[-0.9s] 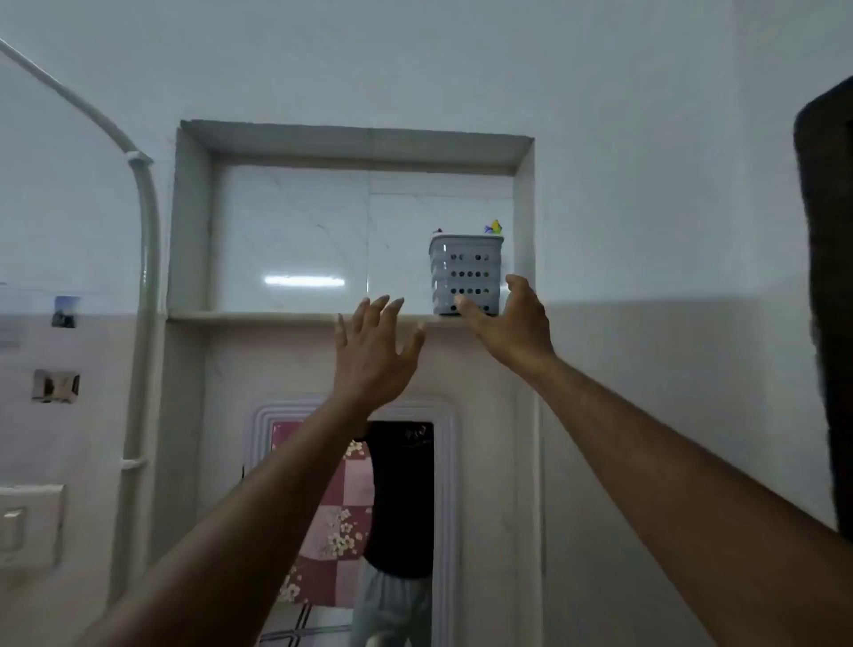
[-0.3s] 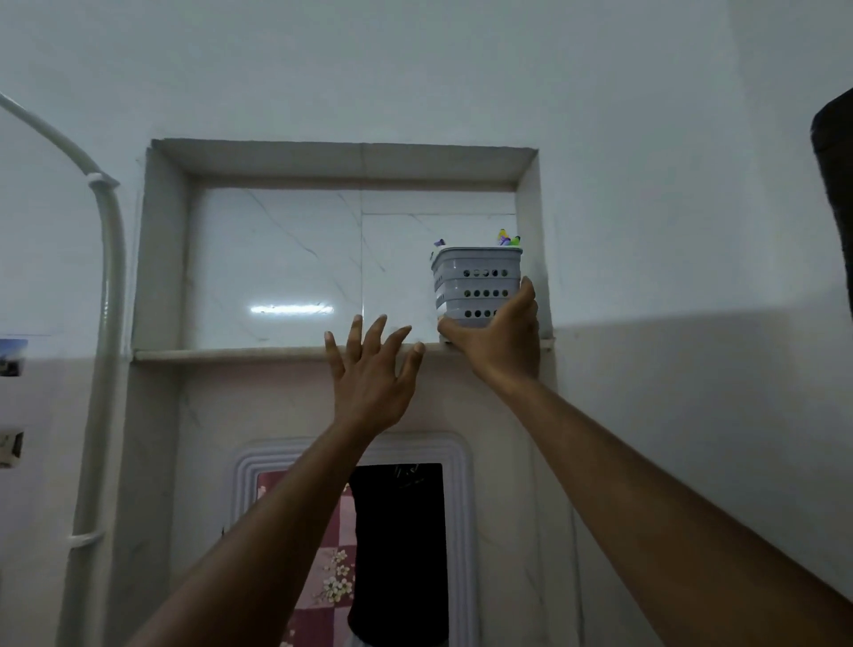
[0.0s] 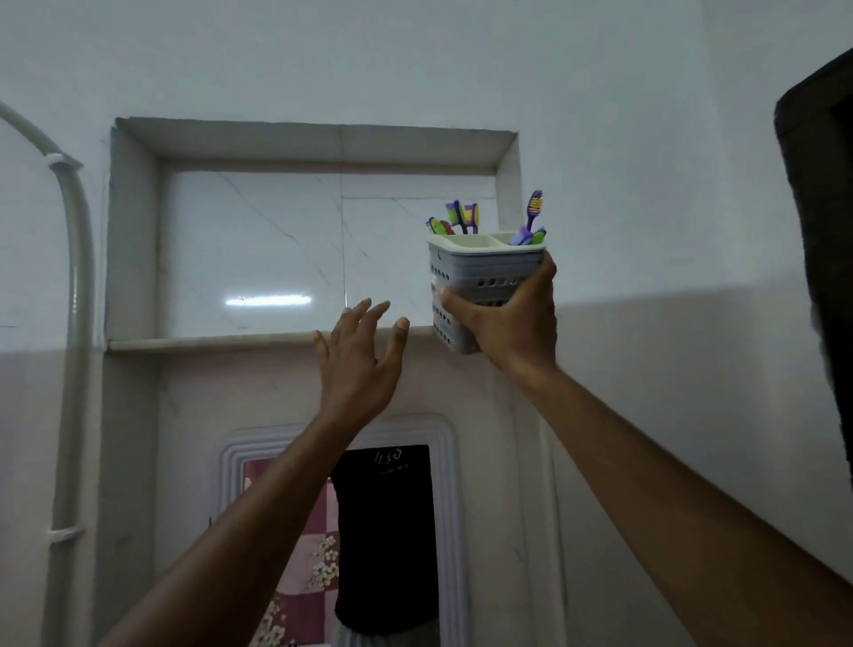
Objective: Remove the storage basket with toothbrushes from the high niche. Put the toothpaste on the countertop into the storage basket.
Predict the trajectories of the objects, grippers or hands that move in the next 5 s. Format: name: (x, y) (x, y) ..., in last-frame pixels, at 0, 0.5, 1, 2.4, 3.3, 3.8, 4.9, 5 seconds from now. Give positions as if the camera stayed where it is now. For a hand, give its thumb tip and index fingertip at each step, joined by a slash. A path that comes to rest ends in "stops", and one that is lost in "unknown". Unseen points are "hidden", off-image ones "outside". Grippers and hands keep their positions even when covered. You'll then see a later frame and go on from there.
gray perforated toothbrush basket: (485, 288) (498, 514) outside outside outside outside outside outside
left hand: (400, 322)/(387, 301) (413, 520)/(396, 485) outside outside outside outside outside outside
right hand: (439, 291)/(530, 245) (450, 529)/(535, 466) outside outside outside outside outside outside

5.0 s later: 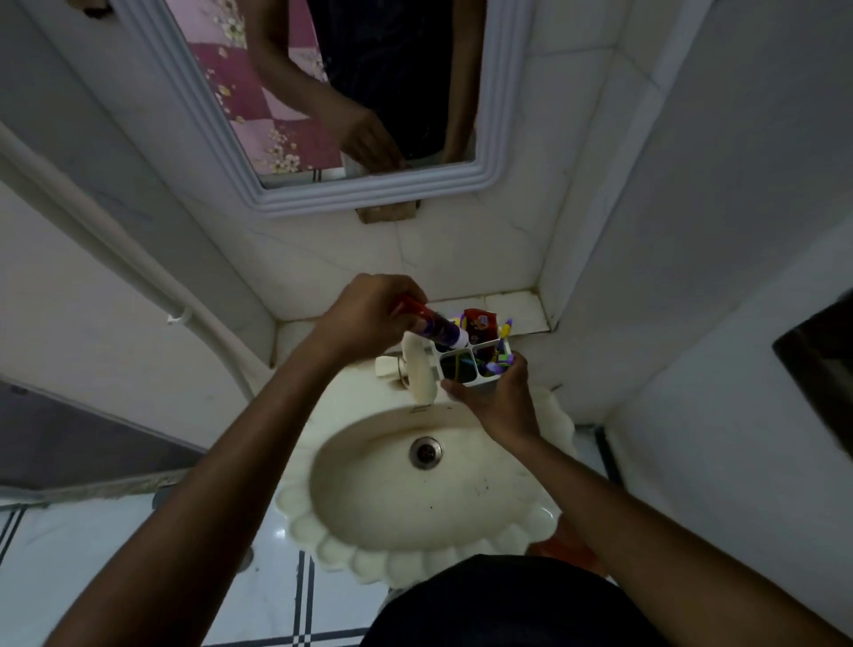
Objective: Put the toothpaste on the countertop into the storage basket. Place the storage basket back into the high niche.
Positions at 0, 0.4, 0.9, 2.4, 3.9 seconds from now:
red and blue toothpaste tube with white cap: (429, 323) (460, 365) (468, 353) hidden hidden
left hand: (418, 316)/(420, 298) (446, 334)/(455, 325) (438, 319)/(427, 305) unknown
right hand: (445, 384)/(496, 359) (439, 400)/(502, 358) (450, 377)/(506, 337) unknown

